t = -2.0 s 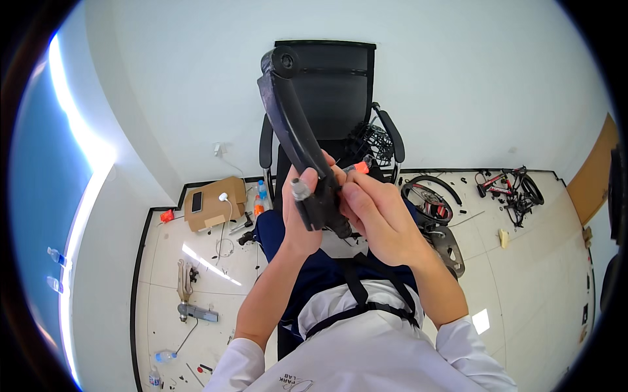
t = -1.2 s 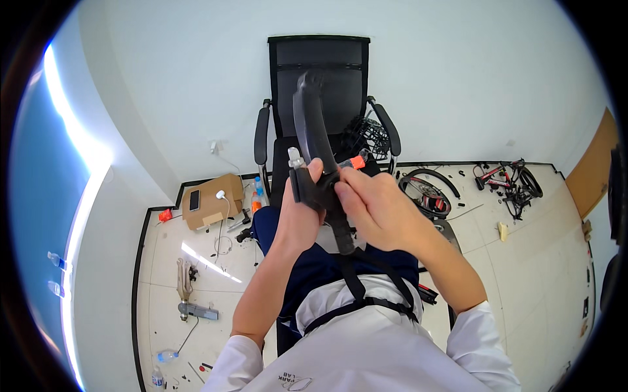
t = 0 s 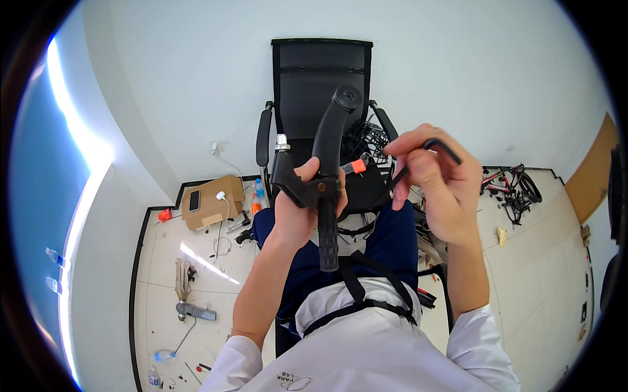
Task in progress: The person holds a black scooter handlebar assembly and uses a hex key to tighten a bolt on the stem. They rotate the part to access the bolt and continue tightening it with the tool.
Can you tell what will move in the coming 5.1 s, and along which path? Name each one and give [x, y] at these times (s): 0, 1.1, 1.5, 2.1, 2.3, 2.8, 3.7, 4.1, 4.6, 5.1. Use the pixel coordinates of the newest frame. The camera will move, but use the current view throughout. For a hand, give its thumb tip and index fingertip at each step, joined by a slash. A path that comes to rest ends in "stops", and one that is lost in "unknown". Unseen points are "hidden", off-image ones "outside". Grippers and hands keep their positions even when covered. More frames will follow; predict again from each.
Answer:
black scooter handlebar assembly: [328, 180] [328, 178] [328, 180] [313, 175] [313, 173] [329, 177] [331, 180] [326, 175] [328, 178] [325, 173]
black L-shaped hex key: [414, 160] [402, 170] [406, 182] [401, 183] [404, 186] [404, 188] [396, 184] [396, 178] [394, 178] [395, 163]
left hand: [311, 156]/[339, 178] [307, 164]/[338, 173] [312, 165]/[343, 172] [309, 180]/[333, 177] [312, 175]/[332, 178] [320, 166]/[348, 174] [317, 157]/[350, 190] [314, 155]/[347, 182] [315, 156]/[350, 188] [307, 158]/[347, 180]
right hand: [415, 151]/[396, 148] [352, 185]/[354, 179] [360, 195]/[352, 187] [358, 195]/[358, 198] [360, 199]/[357, 197] [359, 193]/[358, 190] [350, 190]/[351, 189] [350, 183]/[355, 184] [353, 189]/[351, 183] [347, 170]/[356, 179]

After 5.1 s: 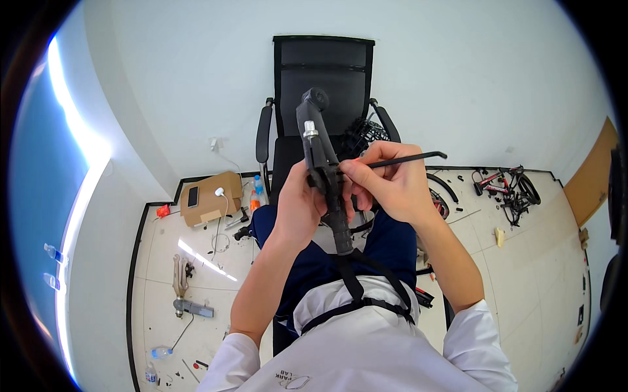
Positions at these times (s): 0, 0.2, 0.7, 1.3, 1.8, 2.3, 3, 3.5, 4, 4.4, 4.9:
black scooter handlebar assembly: [326, 170] [332, 169] [330, 164] [340, 173] [329, 180] [325, 179] [325, 182] [308, 188] [317, 176] [328, 179] [355, 187]
black L-shaped hex key: [395, 161] [395, 148] [426, 129] [376, 162] [358, 171] [347, 181] [343, 186] [347, 190] [350, 195] [353, 200] [408, 163]
left hand: [307, 155]/[347, 177] [314, 153]/[355, 177] [305, 138]/[340, 165] [309, 139]/[354, 168] [311, 160]/[352, 177] [304, 165]/[345, 177] [311, 162]/[338, 179] [343, 196]/[330, 182] [321, 184]/[335, 168] [325, 173]/[352, 179] [347, 181]/[357, 217]
right hand: [348, 167]/[356, 176] [351, 157]/[353, 159] [424, 111]/[406, 130] [379, 170]/[370, 165] [367, 172]/[358, 175] [352, 189]/[341, 182] [344, 196]/[342, 186] [355, 191]/[353, 203] [360, 197]/[355, 195] [359, 208]/[356, 194] [380, 211]/[374, 205]

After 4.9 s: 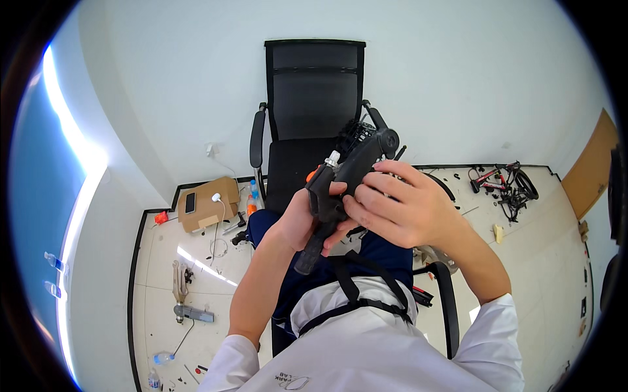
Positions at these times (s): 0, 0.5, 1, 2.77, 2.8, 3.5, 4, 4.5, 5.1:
black scooter handlebar assembly: [343, 186] [328, 184] [326, 188] [321, 202] [322, 202] [326, 198] [323, 192] [326, 196] [326, 197]
black L-shaped hex key: [394, 160] [401, 174] [379, 176] [356, 140] [355, 141] [344, 134] [315, 129] [324, 172] [341, 134]
left hand: [336, 180]/[347, 215] [319, 168]/[339, 191] [314, 164]/[342, 187] [313, 165]/[347, 198] [313, 165]/[348, 199] [321, 171]/[350, 199] [323, 168]/[341, 193] [329, 171]/[348, 197] [325, 171]/[348, 195]
right hand: [368, 209]/[361, 202] [403, 170]/[400, 157] [401, 168]/[405, 156] [339, 174]/[333, 164] [340, 175]/[336, 165] [324, 167]/[306, 135] [369, 89]/[319, 109] [348, 102]/[339, 121] [357, 93]/[307, 125]

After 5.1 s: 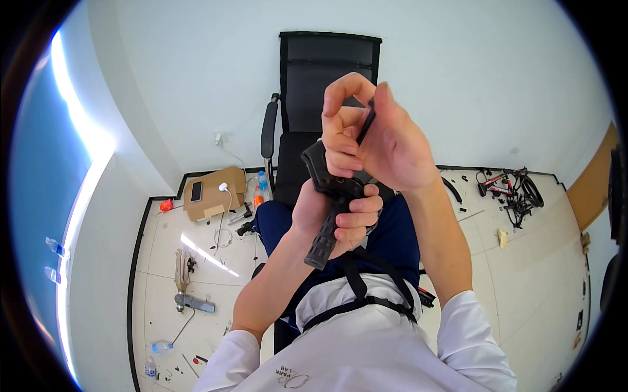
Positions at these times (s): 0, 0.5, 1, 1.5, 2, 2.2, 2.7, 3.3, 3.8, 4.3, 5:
black scooter handlebar assembly: [341, 190] [344, 191] [351, 197] [357, 210] [348, 198] [347, 191] [332, 200] [364, 221] [372, 244] [371, 221] [365, 221]
black L-shaped hex key: [366, 125] [372, 137] [397, 132] [396, 136] [391, 114] [385, 136] [407, 158] [407, 130] [431, 181] [428, 144] [430, 162]
left hand: [341, 164]/[364, 189] [341, 165]/[364, 190] [345, 168]/[371, 199] [356, 176]/[377, 214] [346, 171]/[368, 202] [343, 168]/[363, 196] [342, 169]/[367, 201] [362, 185]/[386, 224] [377, 198]/[394, 238] [365, 185]/[389, 224] [364, 182]/[383, 223]
right hand: [385, 85]/[330, 114] [375, 85]/[331, 87] [407, 102]/[374, 128] [413, 134]/[377, 131] [395, 123]/[374, 112] [394, 123]/[380, 110] [402, 162]/[385, 149] [403, 82]/[416, 174] [449, 119]/[428, 202] [434, 154]/[426, 186] [362, 156]/[422, 177]

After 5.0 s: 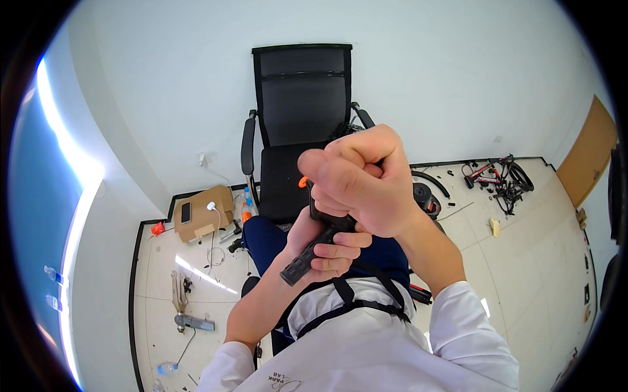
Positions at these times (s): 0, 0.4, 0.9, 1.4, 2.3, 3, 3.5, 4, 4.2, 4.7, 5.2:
black scooter handlebar assembly: [336, 225] [315, 249] [329, 280] [320, 286] [314, 232] [305, 220] [319, 198] [291, 191] [293, 189] [279, 190] [321, 228]
black L-shaped hex key: [378, 163] [378, 173] [385, 258] [379, 280] [355, 171] [357, 167] [434, 120] [312, 200] [315, 196] [311, 209] [373, 195]
left hand: [332, 188]/[353, 226] [325, 196]/[348, 234] [365, 217]/[385, 261] [357, 217]/[378, 257] [313, 183]/[330, 222] [287, 179]/[319, 212] [311, 177]/[333, 202] [274, 181]/[303, 189] [279, 186]/[307, 187] [280, 190]/[299, 195] [330, 201]/[342, 233]
right hand: [309, 166]/[373, 179] [312, 204]/[379, 193] [374, 308]/[407, 275] [344, 323]/[394, 294] [310, 152]/[347, 196] [310, 140]/[342, 185] [504, 96]/[440, 140] [316, 206]/[314, 204] [321, 203]/[319, 200] [315, 212]/[316, 209] [346, 215]/[353, 220]

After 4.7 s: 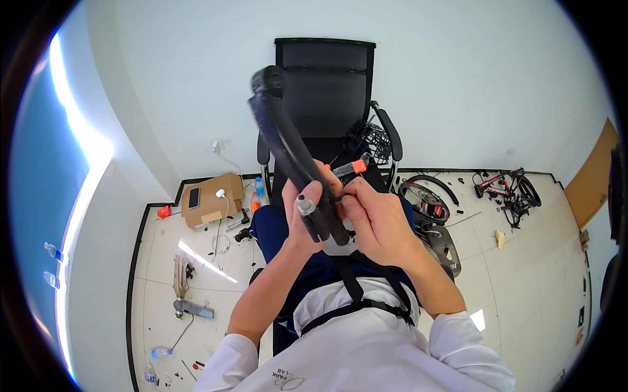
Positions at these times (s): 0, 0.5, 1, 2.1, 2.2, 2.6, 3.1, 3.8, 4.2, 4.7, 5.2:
black scooter handlebar assembly: [308, 176] [345, 219] [342, 193] [305, 241] [306, 245] [341, 202] [363, 220] [347, 196] [347, 199] [348, 200] [359, 187]
black L-shaped hex key: [338, 199] [400, 190] [380, 222] [350, 229] [348, 229] hidden hidden [365, 211] [374, 207] [386, 203] [395, 196]
left hand: [310, 176]/[326, 184] [356, 193]/[365, 226] [342, 189]/[361, 203] [341, 260]/[326, 213] [340, 257]/[324, 215] [335, 186]/[357, 203] [367, 196]/[379, 232] [339, 179]/[359, 202] [343, 177]/[362, 204] [342, 174]/[364, 201] [342, 173]/[368, 172]
right hand: [342, 202]/[343, 199] [371, 208]/[379, 214] [389, 222]/[385, 227] [359, 236]/[359, 243] [358, 236]/[357, 242] [354, 229]/[362, 223] [391, 218]/[391, 220] [369, 219]/[367, 221] [368, 219]/[369, 208] [375, 218]/[380, 200] [392, 206]/[385, 188]

